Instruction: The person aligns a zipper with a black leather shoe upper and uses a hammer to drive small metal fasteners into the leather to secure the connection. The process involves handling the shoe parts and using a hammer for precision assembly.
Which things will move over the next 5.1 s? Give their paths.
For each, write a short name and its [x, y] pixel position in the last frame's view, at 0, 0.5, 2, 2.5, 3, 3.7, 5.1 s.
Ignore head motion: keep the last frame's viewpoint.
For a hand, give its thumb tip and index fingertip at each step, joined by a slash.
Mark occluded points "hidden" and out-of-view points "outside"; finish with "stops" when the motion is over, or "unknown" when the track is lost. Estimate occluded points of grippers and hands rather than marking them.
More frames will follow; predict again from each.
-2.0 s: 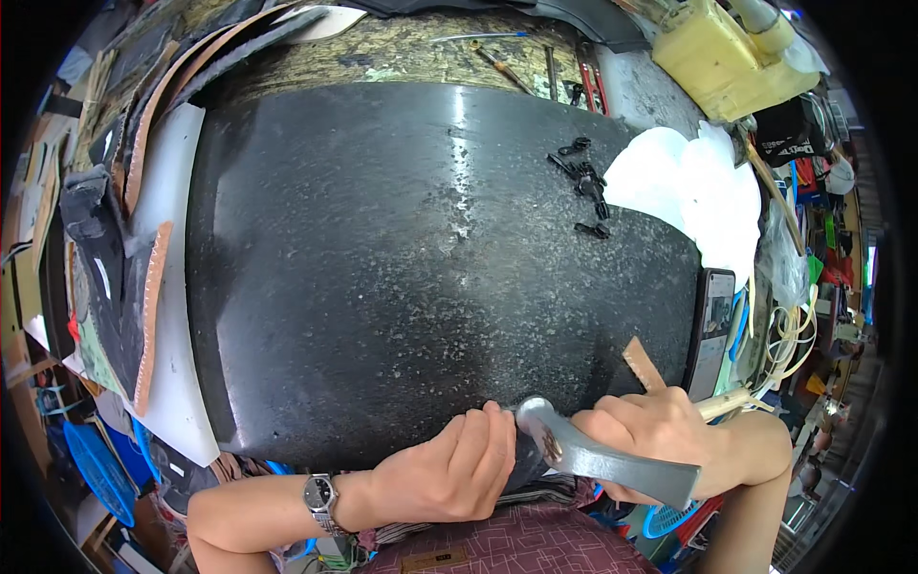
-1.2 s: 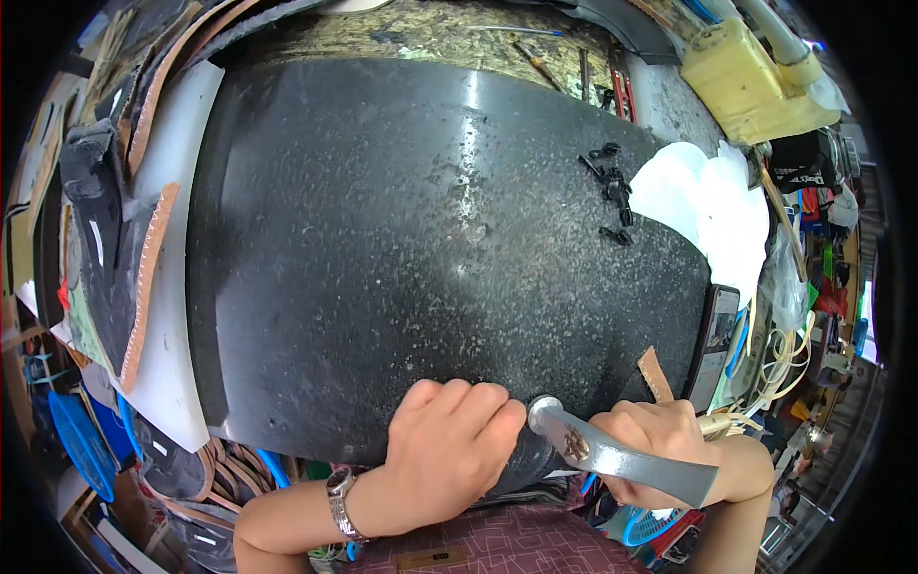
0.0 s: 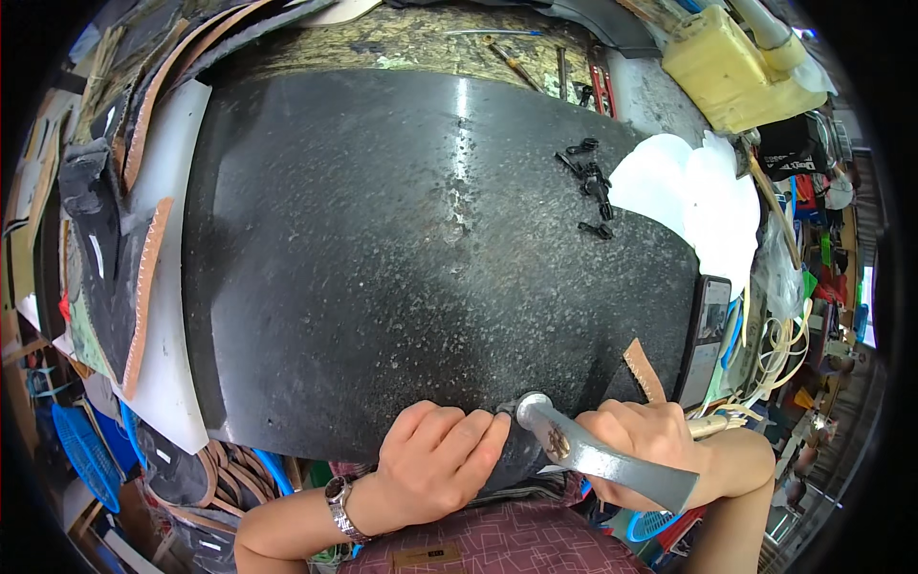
metal hammer with pale handle: [591, 453] [604, 453] [548, 492] [558, 492] [567, 474] [545, 489] [488, 493]
black shoe upper with tan trim: [522, 456] [527, 450] [468, 493] [467, 488] [503, 498] [456, 505] [431, 513]
left hand: [482, 441]/[506, 420] [494, 444]/[502, 420] [477, 422]/[489, 412] [457, 448]/[470, 420] [462, 440]/[474, 420] [421, 475]/[437, 445] [389, 467]/[385, 440]
right hand: [584, 470]/[582, 425] [594, 461]/[584, 418] [549, 488]/[556, 470] [553, 487]/[554, 460] [561, 472]/[560, 444] [547, 482]/[543, 460] [501, 487]/[481, 460]

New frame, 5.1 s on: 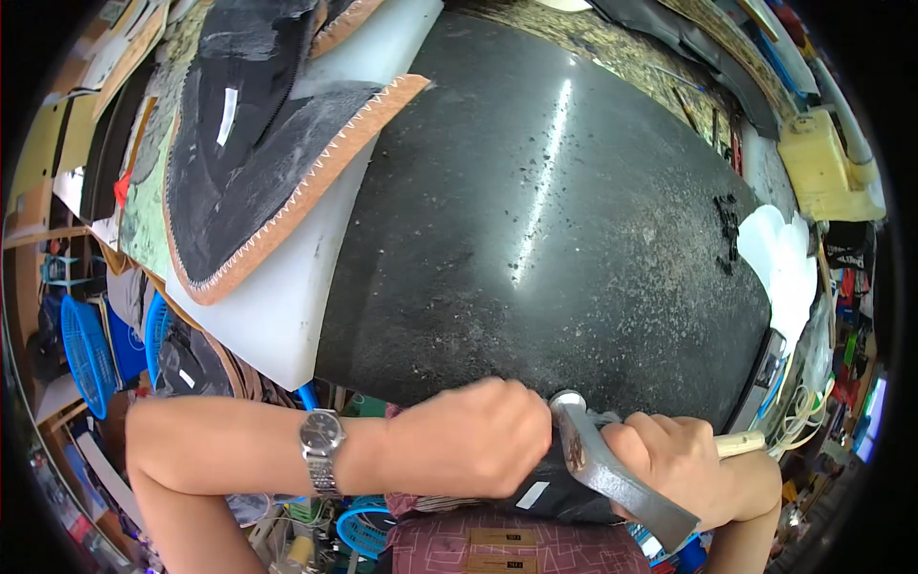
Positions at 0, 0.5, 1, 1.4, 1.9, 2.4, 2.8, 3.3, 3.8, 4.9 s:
metal hammer with pale handle: [610, 471] [617, 469] [622, 466] [607, 465] [607, 465] [611, 468] [615, 468] [644, 428] hidden [787, 393]
black shoe upper with tan trim: [552, 488] [551, 481] [571, 489] [559, 479] [568, 482] [584, 484] [585, 487] [581, 456] [606, 103] [595, 74]
black shoe upper with tan trim: [258, 151] [258, 151] [258, 151] [258, 151] [258, 151] [258, 151] [258, 151] [258, 151] [258, 151] [606, 432]
left hand: [517, 437]/[522, 409] [507, 437]/[521, 416] [515, 455]/[527, 423] [520, 426]/[527, 408] [523, 438]/[525, 418] [525, 444]/[529, 418] [527, 449]/[530, 425] [539, 453]/[549, 400] outside [578, 402]/[577, 379]
right hand: [618, 467]/[616, 437] [618, 466]/[622, 438] [616, 468]/[617, 436] [613, 465]/[612, 433] [619, 467]/[612, 431] [625, 463]/[614, 428] [623, 465]/[618, 435] [633, 447]/[633, 410] unknown

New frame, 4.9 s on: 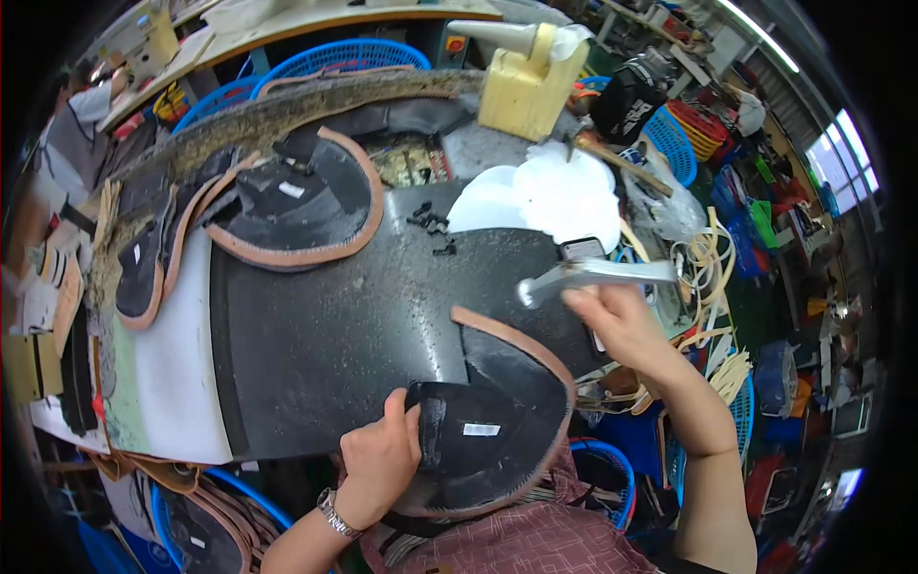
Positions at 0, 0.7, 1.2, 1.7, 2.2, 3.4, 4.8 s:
metal hammer with pale handle: [591, 276] [503, 402] [475, 404] [468, 414] [476, 406] [476, 412] [506, 399]
black shoe upper with tan trim: [485, 423] [464, 447] [486, 463] [465, 466] [488, 461] [490, 456] [451, 447]
left hand: [416, 409]/[400, 394] [409, 405]/[417, 385] [415, 420]/[415, 401] [403, 433]/[411, 405] [418, 420]/[416, 407] [429, 428]/[422, 407] [414, 410]/[419, 397]
right hand: [554, 315]/[555, 316] [506, 412]/[492, 386] [482, 397]/[469, 378] [474, 405]/[470, 385] [483, 398]/[464, 377] [485, 408]/[462, 383] [501, 413]/[491, 388]

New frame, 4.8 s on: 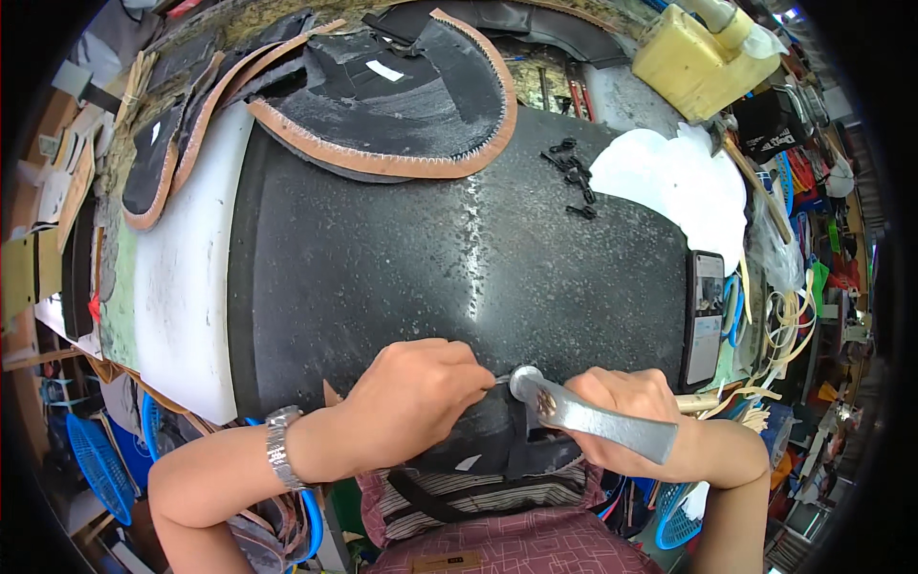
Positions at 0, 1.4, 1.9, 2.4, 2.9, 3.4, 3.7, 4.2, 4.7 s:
metal hammer with pale handle: [588, 416] [531, 470] [517, 464] [510, 454] [513, 456] [492, 455] [502, 451] [499, 449] [491, 455]
black shoe upper with tan trim: [495, 438] [475, 475] [473, 472] [474, 474] [464, 464] [477, 469] [478, 471] [478, 467] [491, 476]
left hand: [474, 399]/[485, 385] [403, 449]/[420, 425] [406, 452]/[411, 422] [415, 431]/[413, 408] [407, 437]/[408, 418] [416, 434]/[415, 415] [418, 437]/[411, 407] [419, 446]/[418, 424] [427, 446]/[421, 424]
right hand: [574, 427]/[578, 400] [534, 456]/[531, 438] [521, 473]/[501, 430] [517, 450]/[499, 417] [512, 458]/[504, 423] [513, 457]/[485, 413] [516, 450]/[492, 411] [513, 444]/[491, 412] [514, 438]/[493, 415]

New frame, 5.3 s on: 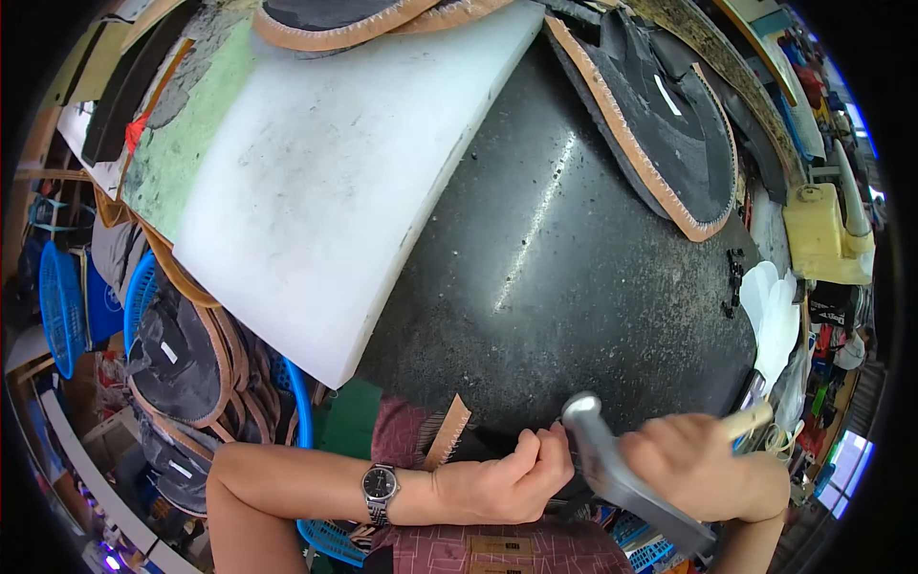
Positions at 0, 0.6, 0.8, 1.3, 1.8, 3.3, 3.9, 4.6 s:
metal hammer with pale handle: [622, 481] [733, 425] hidden [695, 57] outside [657, 462] [659, 461] [686, 422]
black shoe upper with tan trim: [567, 495] [566, 472] [677, 334] [672, 112] stops
black shoe upper with tan trim: [337, 17] [337, 17] [337, 17] [337, 17] [390, 13] [601, 463] [605, 458] [631, 456]
white plastic cutting board: [323, 169] [323, 169] [323, 169] [276, 128] [326, 92] stops
left hand: [539, 460]/[543, 434] [558, 469]/[583, 446] [727, 264]/[731, 218] [405, 165]/[476, 112] outside [576, 410]/[598, 393] [575, 426]/[598, 412] [594, 453]/[608, 417]
right hand: [639, 470]/[640, 451] [701, 444]/[724, 424] [847, 367]/[852, 335] [656, 60]/[643, 50] outside/[517, 7] [645, 477]/[666, 450] [654, 461]/[663, 437] [664, 430]/[673, 405]

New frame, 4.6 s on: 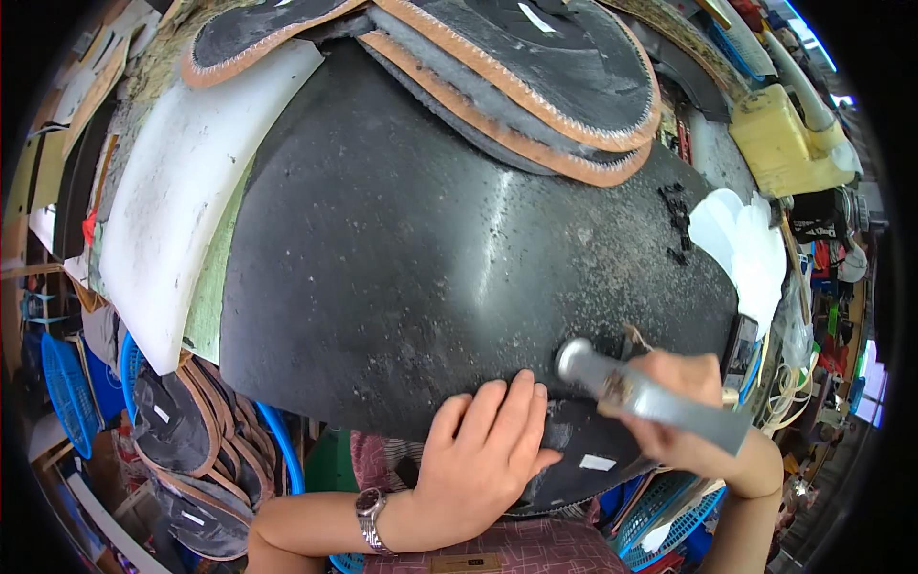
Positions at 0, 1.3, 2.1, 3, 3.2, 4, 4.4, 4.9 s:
metal hammer with pale handle: [645, 397] [623, 448] [656, 423] [596, 474] [577, 485] [581, 464] [577, 465] [567, 466]
black shoe upper with tan trim: [581, 448] [561, 462] [574, 442] [518, 468] [507, 469] [510, 473] [504, 464] [514, 476]
left hand: [544, 448]/[543, 408] [516, 433]/[534, 405] [521, 431]/[543, 401] [456, 453]/[469, 427] [450, 454]/[471, 428] [470, 434]/[474, 413] [460, 441]/[478, 414] [472, 430]/[474, 412]
right hand: [621, 411]/[622, 382] [626, 447]/[628, 418] [643, 441]/[645, 406] [601, 466]/[601, 444] [593, 468]/[591, 450] [579, 463]/[581, 434] [581, 464]/[580, 435] [584, 461]/[576, 428]

